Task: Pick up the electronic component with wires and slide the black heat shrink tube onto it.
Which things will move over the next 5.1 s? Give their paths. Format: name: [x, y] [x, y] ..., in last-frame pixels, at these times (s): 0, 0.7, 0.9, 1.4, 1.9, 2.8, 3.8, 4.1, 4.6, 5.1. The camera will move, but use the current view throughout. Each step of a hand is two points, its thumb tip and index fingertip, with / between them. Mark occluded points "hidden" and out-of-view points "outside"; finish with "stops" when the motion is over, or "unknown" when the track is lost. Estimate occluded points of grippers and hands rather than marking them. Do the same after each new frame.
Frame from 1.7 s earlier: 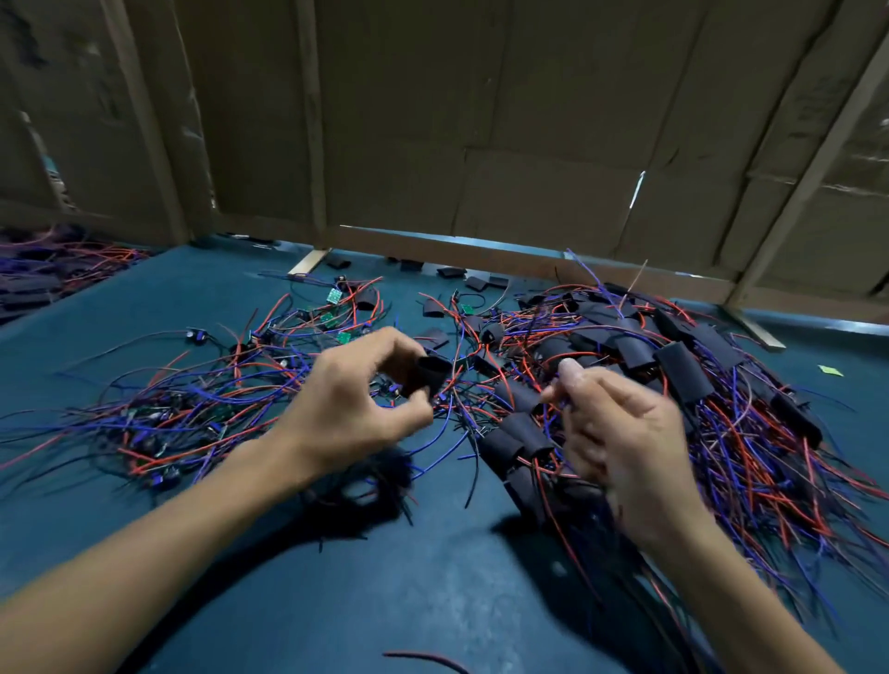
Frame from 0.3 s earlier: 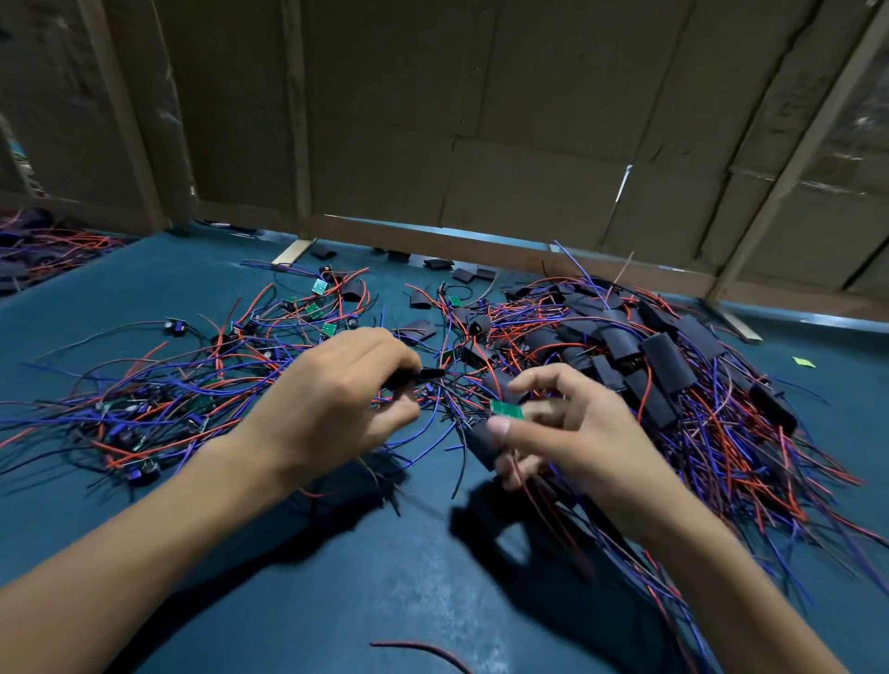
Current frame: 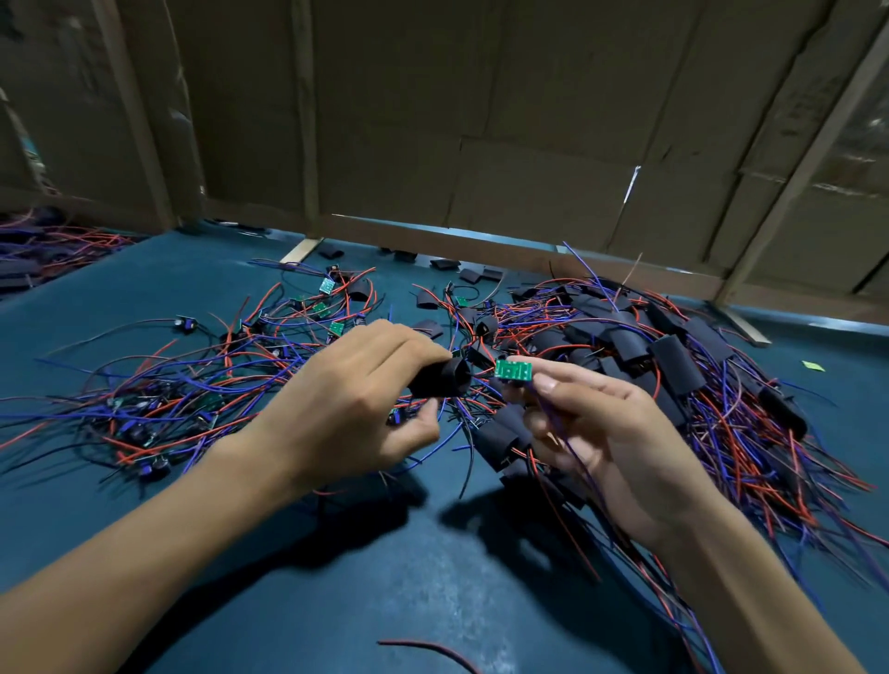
black heat shrink tube: [442, 378] [458, 408] [462, 409] [516, 370] hidden hidden hidden hidden hidden hidden
green circuit board with wires: [514, 371] [483, 408] [483, 412] hidden hidden hidden hidden hidden hidden hidden
black heat shrink tube: [429, 329] [429, 329] [429, 329] [430, 330] [430, 330] [488, 269] [532, 297] [545, 285] [523, 279] [530, 284]
green circuit board with wires: hidden hidden hidden hidden hidden hidden [397, 300] [391, 199] [425, 212] [400, 186]
left hand: [426, 391]/[431, 356] [448, 409]/[454, 382] [452, 408]/[457, 389] [472, 380]/[487, 330] [434, 331]/[425, 306] [468, 262]/[477, 247] [402, 312]/[410, 300] [395, 211]/[397, 191] [437, 223]/[434, 211] [426, 197]/[425, 187]
right hand: [539, 390]/[505, 370] [497, 419]/[493, 410] [493, 415]/[492, 407] [539, 375]/[546, 367] [710, 387]/[698, 349] [482, 252]/[482, 229] [516, 320]/[513, 301] [533, 298]/[534, 287] [501, 295]/[497, 274] [503, 285]/[497, 297]

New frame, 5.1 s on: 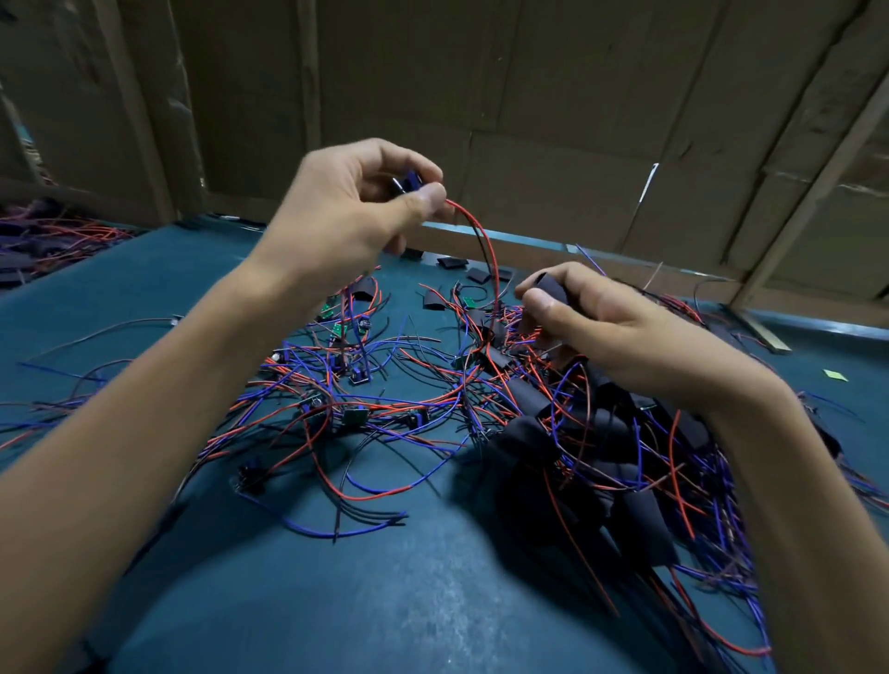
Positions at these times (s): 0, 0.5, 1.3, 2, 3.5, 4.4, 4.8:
black heat shrink tube: [550, 292] [527, 322] [530, 317] [548, 325] [537, 300] [603, 285] [558, 309]
green circuit board with wires: [410, 183] [387, 151] [398, 168] [430, 284] [472, 277] [443, 304] [457, 287]
left hand: [438, 195]/[438, 185] [427, 159]/[422, 148] [433, 182]/[430, 167] [418, 294]/[457, 308] [498, 261]/[485, 300] [465, 327]/[444, 353] [471, 274]/[471, 306]
right hand: [520, 293]/[512, 304] [512, 334]/[505, 332] [518, 324]/[511, 321] [522, 286]/[528, 318] [499, 321]/[493, 279] [560, 285]/[550, 299] [519, 323]/[515, 302]

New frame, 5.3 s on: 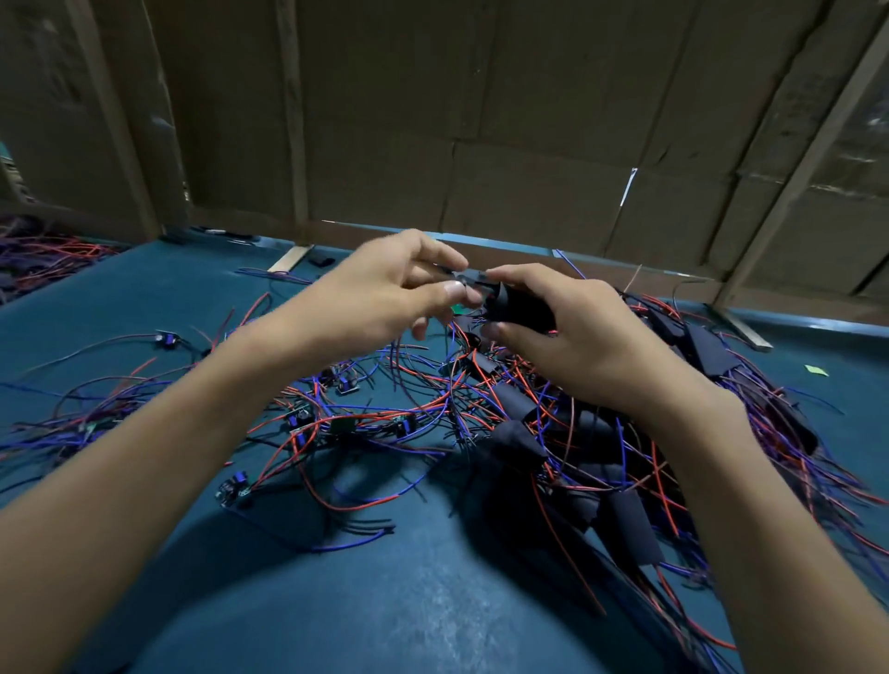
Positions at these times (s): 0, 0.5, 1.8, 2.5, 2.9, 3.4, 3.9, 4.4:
black heat shrink tube: [517, 306] [514, 304] hidden [646, 311] stops
green circuit board with wires: [461, 282] [483, 290] hidden hidden hidden hidden hidden hidden
green circuit board with wires: hidden hidden hidden [362, 332] [539, 260] [537, 285] [496, 284] [448, 373]
left hand: [454, 291]/[464, 271] [471, 297]/[479, 275] [355, 315]/[339, 320] [363, 313]/[378, 324] [399, 417]/[402, 386] [394, 428]/[406, 385] [407, 432]/[417, 383] [389, 415]/[414, 364]
right hand: [487, 328]/[485, 273] [482, 313]/[466, 283] [631, 253]/[643, 227] [432, 348]/[425, 347] [537, 247]/[530, 248] [563, 276]/[509, 257] [511, 285]/[480, 251] [456, 360]/[457, 321]

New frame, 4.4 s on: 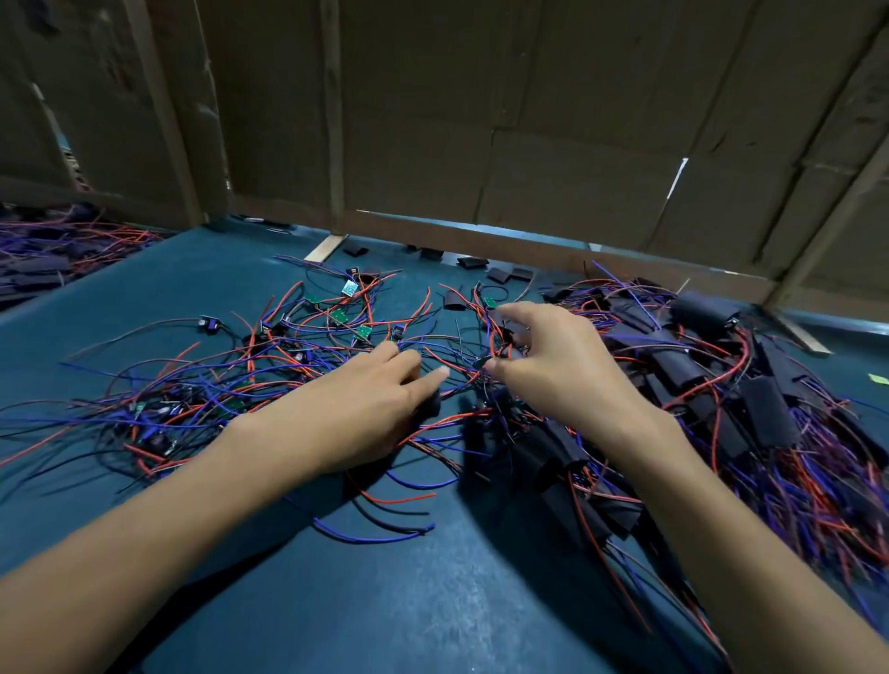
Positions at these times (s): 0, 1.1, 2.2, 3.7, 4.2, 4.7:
black heat shrink tube: hidden hidden [393, 316] [407, 307] [424, 334] [427, 337]
green circuit board with wires: hidden [449, 450] [516, 302] [548, 302] [552, 305] [560, 296]
left hand: [425, 408]/[450, 358] [358, 321]/[391, 331] [398, 330]/[408, 285] [405, 325]/[418, 276] [417, 354]/[444, 305] [426, 352]/[447, 305]
right hand: [495, 356]/[496, 315] [461, 454]/[439, 448] [500, 297]/[507, 312] [533, 298]/[557, 298] [546, 297]/[572, 294] [556, 288]/[580, 284]

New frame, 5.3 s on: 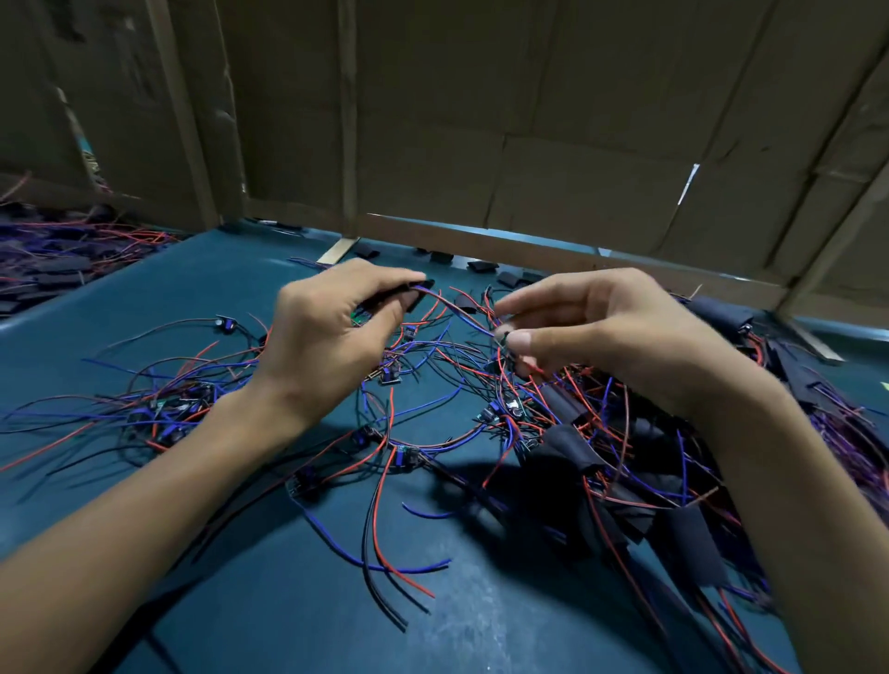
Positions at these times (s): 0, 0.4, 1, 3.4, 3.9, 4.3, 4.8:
black heat shrink tube: [393, 295] [458, 332] [436, 361] hidden hidden hidden hidden
green circuit board with wires: [504, 332] [482, 323] hidden hidden hidden hidden hidden
black heat shrink tube: hidden hidden hidden [622, 231] [672, 289] [600, 301] [595, 260]
green circuit board with wires: hidden hidden hidden hidden [388, 293] [399, 181] [436, 211]
left hand: [407, 291]/[416, 270] [449, 334]/[460, 299] [449, 356]/[466, 322] [416, 303]/[397, 292] [377, 315]/[388, 308] [404, 178]/[401, 137] [431, 212]/[438, 250]
right hand: [515, 351]/[498, 317] [488, 326]/[500, 317] [493, 300]/[514, 323] [589, 187]/[564, 201] [627, 316]/[629, 282] [567, 323]/[571, 296] [567, 284]/[576, 259]

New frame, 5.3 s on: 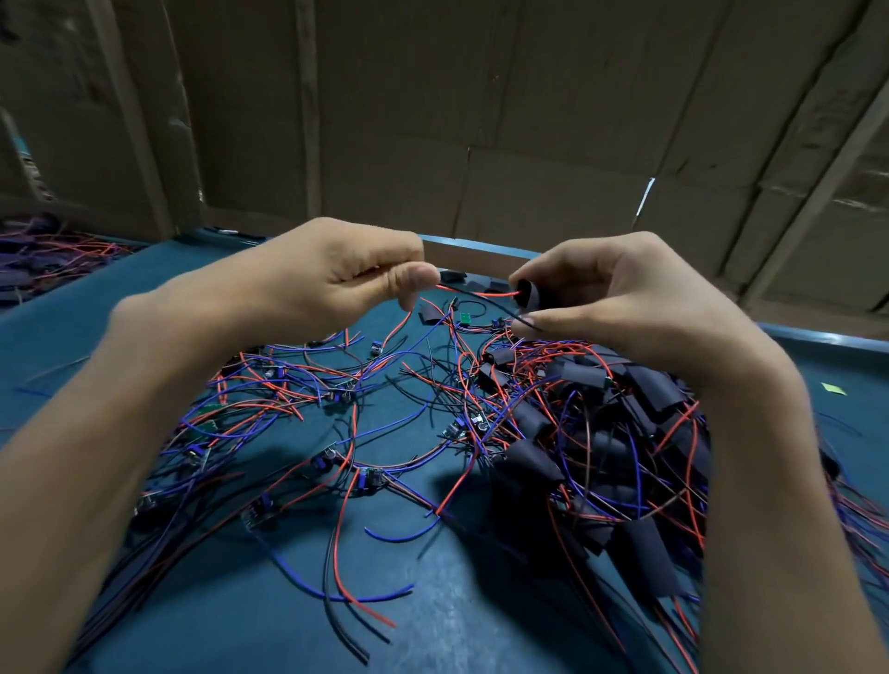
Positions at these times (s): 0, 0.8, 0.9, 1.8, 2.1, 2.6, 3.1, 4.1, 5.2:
black heat shrink tube: [531, 295] [503, 299] [502, 289] [488, 298] [543, 278] [480, 302] [473, 293] [479, 272] [626, 193]
green circuit board with wires: [417, 281] [432, 308] [447, 305] [441, 315] [404, 322] [440, 300] [443, 285] [434, 263] [598, 181]
left hand: [440, 266]/[411, 299] [447, 275]/[443, 311] [469, 304]/[456, 327] [457, 306]/[443, 337] [412, 342]/[418, 329] [442, 311]/[445, 276] [441, 295]/[441, 277] [432, 281]/[425, 267] [405, 217]/[416, 210]
right hand: [519, 330]/[515, 288] [488, 323]/[487, 306] [483, 311]/[482, 304] [459, 319]/[462, 311] [511, 292]/[521, 287] [457, 329]/[461, 300] [461, 314]/[446, 284] [459, 293]/[454, 243] [592, 201]/[603, 161]

